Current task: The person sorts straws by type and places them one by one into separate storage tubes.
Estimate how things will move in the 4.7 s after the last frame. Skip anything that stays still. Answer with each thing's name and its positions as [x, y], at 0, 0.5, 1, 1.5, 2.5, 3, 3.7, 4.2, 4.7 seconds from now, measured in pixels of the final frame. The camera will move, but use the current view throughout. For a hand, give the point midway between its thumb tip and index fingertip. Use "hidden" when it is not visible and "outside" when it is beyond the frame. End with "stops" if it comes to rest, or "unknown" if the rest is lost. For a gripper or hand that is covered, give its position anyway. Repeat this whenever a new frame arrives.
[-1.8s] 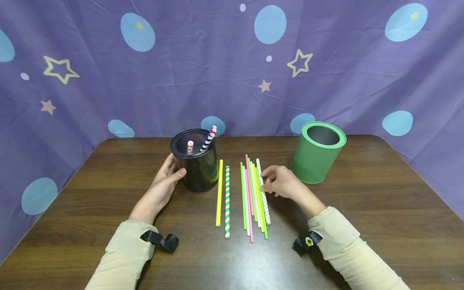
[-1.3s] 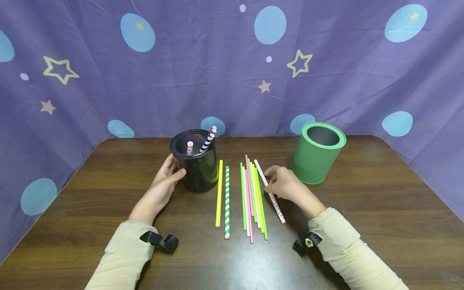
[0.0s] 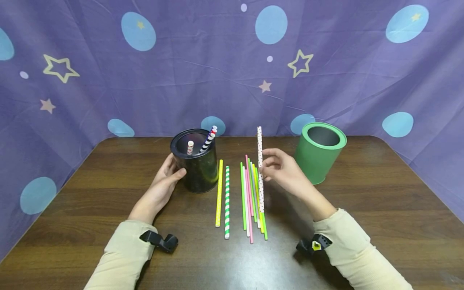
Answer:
white polka-dot straw: [260, 169] [257, 157] [264, 148] [238, 141] [214, 140] [196, 146] stops
right hand: [256, 161] [252, 155] [255, 150] [231, 143] [208, 141] [212, 147] [219, 170] [221, 185] [219, 189]

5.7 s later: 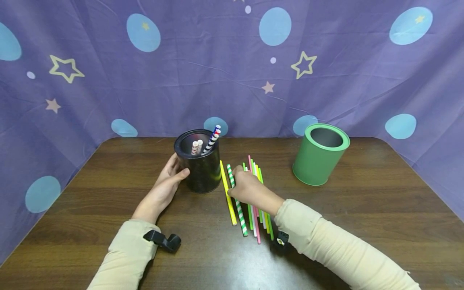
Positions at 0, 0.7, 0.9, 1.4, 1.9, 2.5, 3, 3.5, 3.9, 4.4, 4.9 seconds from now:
green and white striped straw: [238, 201] [234, 190] [234, 186] [235, 165] [242, 144] [244, 135] [239, 138] [224, 140] [219, 142] [196, 149] [196, 149]
right hand: [226, 183] [228, 171] [229, 166] [233, 148] [244, 134] [247, 131] [235, 136] [221, 139] [215, 141] [217, 143] [220, 152]

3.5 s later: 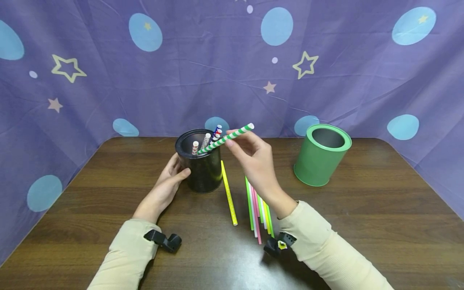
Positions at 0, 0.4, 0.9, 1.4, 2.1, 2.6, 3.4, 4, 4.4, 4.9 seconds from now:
green and white striped straw: [225, 139] [220, 142] [196, 149] stops
right hand: [222, 139] [216, 140] [218, 143] [221, 152] [222, 167] [222, 177] [220, 184] [222, 181] [225, 176] [226, 172]

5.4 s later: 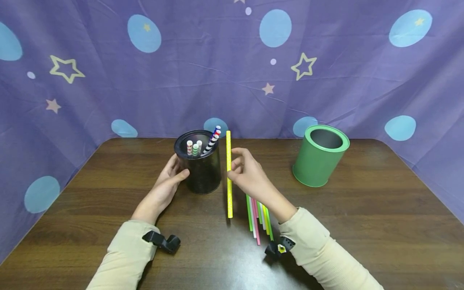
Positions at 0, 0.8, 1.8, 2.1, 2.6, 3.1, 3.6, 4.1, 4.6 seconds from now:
thick yellow straw: [229, 174] [238, 152] [250, 135] [243, 139] [229, 146] [217, 150] [219, 142] [205, 144] [196, 139]
right hand: [226, 162] [235, 144] [247, 134] [238, 138] [225, 145] [217, 152] [215, 143] [210, 139] [239, 143]

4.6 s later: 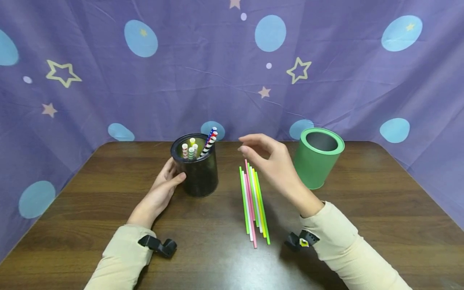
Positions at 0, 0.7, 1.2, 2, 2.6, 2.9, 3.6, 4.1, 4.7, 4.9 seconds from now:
left hand: [180, 162] [180, 161] [180, 162] [179, 162] [177, 162] [174, 163] [177, 179] [218, 195] [237, 194] [238, 192]
right hand: [235, 145] [297, 141] [330, 131] [340, 134] [335, 138] stops

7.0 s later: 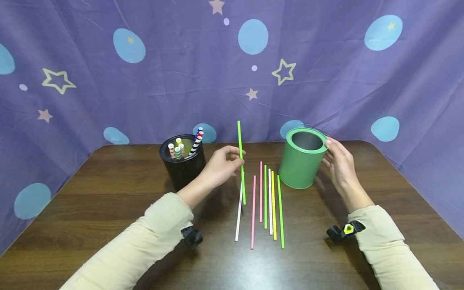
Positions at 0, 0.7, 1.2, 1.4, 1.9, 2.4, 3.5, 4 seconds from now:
thin green straw: [241, 163] [250, 134] [270, 118] [280, 113] [290, 127] [288, 140] [300, 143] [300, 143]
left hand: [238, 158] [250, 134] [271, 118] [281, 115] [291, 131] [290, 141] [270, 155] [252, 179]

